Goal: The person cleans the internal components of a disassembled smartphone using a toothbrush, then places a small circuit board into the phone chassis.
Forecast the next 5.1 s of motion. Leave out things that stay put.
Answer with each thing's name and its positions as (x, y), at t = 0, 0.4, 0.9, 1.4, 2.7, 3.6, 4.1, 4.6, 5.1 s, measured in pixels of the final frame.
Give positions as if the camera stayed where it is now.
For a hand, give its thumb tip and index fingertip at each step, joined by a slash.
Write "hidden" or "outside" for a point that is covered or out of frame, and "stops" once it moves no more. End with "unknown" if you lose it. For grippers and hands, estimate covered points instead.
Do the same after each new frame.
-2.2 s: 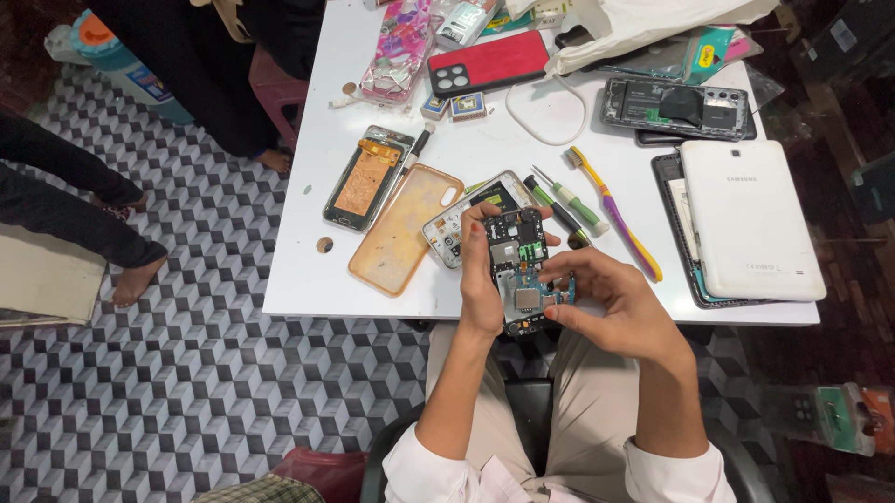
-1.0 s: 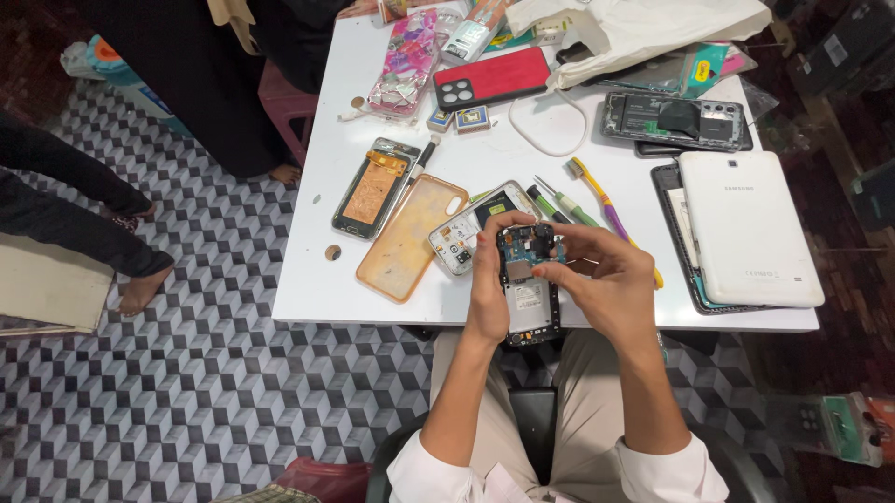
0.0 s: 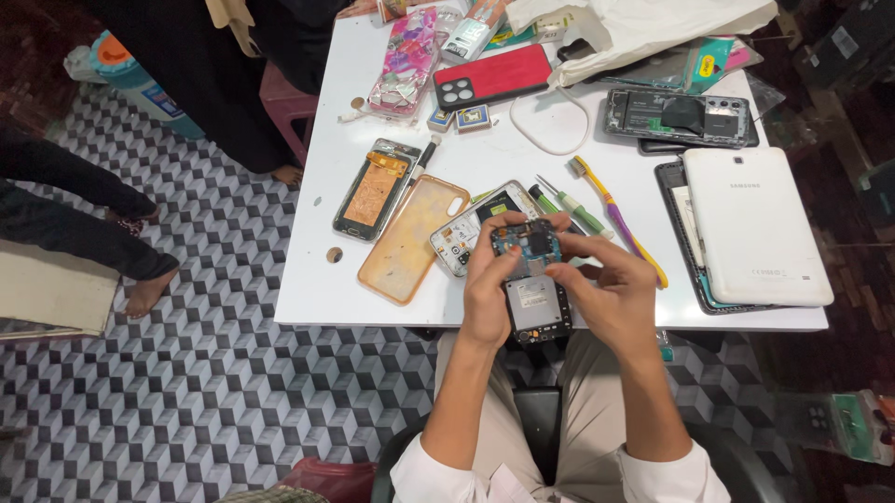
black smartphone chassis: (533, 282) (534, 282) (536, 284) (539, 285) (445, 258) (496, 234) (496, 237) (497, 237) (505, 237)
blue main circuit board: (527, 250) (529, 249) (532, 252) (537, 256) (423, 229) (473, 214) (474, 216) (477, 216) (486, 214)
thin L-shaped blue circuit board: hidden hidden hidden hidden (524, 273) (543, 253) (544, 255) (544, 253) (550, 252)
left hand: (514, 250)/(524, 219) (521, 244)/(528, 219) (537, 253)/(542, 221) (524, 242)/(545, 234) (419, 235)/(426, 213) (519, 244)/(486, 202) (505, 228)/(490, 202) (502, 231)/(489, 201) (531, 249)/(504, 200)
right hand: (549, 267)/(558, 233) (565, 262)/(567, 225) (572, 262)/(585, 246) (572, 256)/(596, 255) (547, 275)/(542, 244) (556, 264)/(551, 243) (550, 273)/(546, 249) (551, 267)/(548, 239) (558, 263)/(555, 245)

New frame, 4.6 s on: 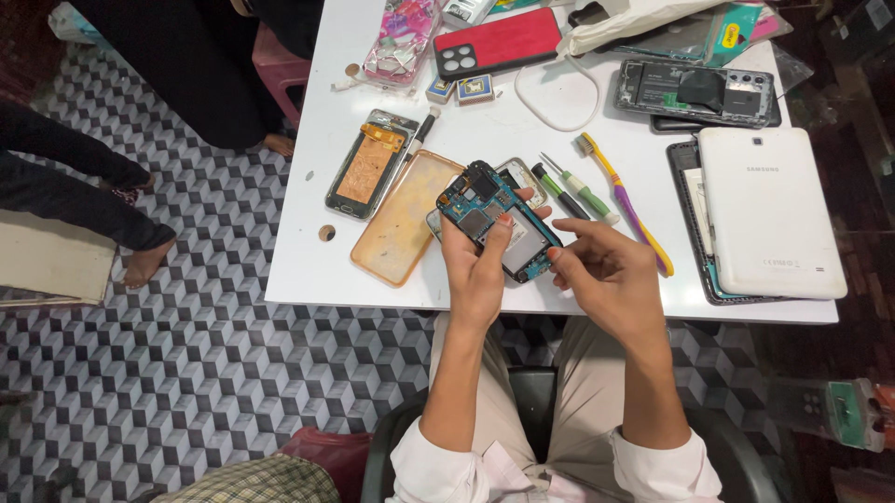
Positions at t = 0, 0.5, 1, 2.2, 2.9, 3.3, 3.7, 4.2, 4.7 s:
black smartphone chassis: (499, 222) (508, 223) (536, 218) (553, 235) (558, 239) (555, 237) (555, 239) (553, 240) (540, 227)
blue main circuit board: (478, 200) (488, 198) (525, 189) (551, 203) (561, 205) (559, 204) (557, 206) (551, 209) (532, 201)
thin L-shaped blue circuit board: (548, 240) (555, 239) (576, 241) (585, 265) (588, 271) (583, 267) (584, 268) (583, 271) (576, 245)
left hand: (504, 216)/(491, 184) (535, 237)/(508, 183) (552, 282)/(531, 184) (554, 297)/(544, 194) (552, 304)/(545, 196) (561, 295)/(552, 200) (558, 295)/(539, 194) (555, 273)/(533, 196) (549, 252)/(522, 192)
right hand: (555, 256)/(553, 226) (562, 251)/(560, 232) (581, 235)/(578, 221) (590, 235)/(579, 243) (595, 240)/(579, 240) (595, 245)/(577, 235) (595, 241)/(575, 237) (583, 249)/(574, 226) (576, 242)/(586, 217)

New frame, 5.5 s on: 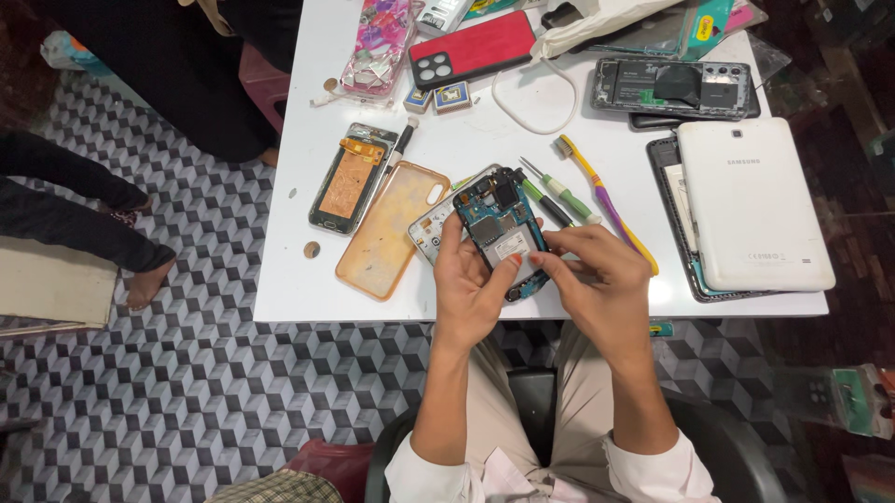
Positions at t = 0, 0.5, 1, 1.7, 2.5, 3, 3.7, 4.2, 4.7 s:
black smartphone chassis: (505, 235) (506, 235) (482, 227) (486, 223) (494, 219) (494, 220) (496, 223) (494, 224) (504, 227)
blue main circuit board: (492, 207) (492, 207) (459, 203) (464, 199) (478, 191) (476, 193) (478, 197) (478, 197) (494, 192)
left hand: (515, 257)/(489, 203) (515, 258)/(484, 202) (498, 242)/(458, 200) (496, 237)/(454, 194) (512, 279)/(467, 182) (513, 279)/(474, 185) (527, 275)/(474, 190) (517, 281)/(481, 192) (515, 293)/(470, 188)
right hand: (538, 254)/(543, 231) (551, 252)/(550, 237) (533, 271)/(540, 229) (552, 252)/(556, 235) (550, 257)/(551, 240) (545, 256)/(550, 240) (547, 260)/(558, 247) (547, 268)/(554, 242) (548, 278)/(547, 257)

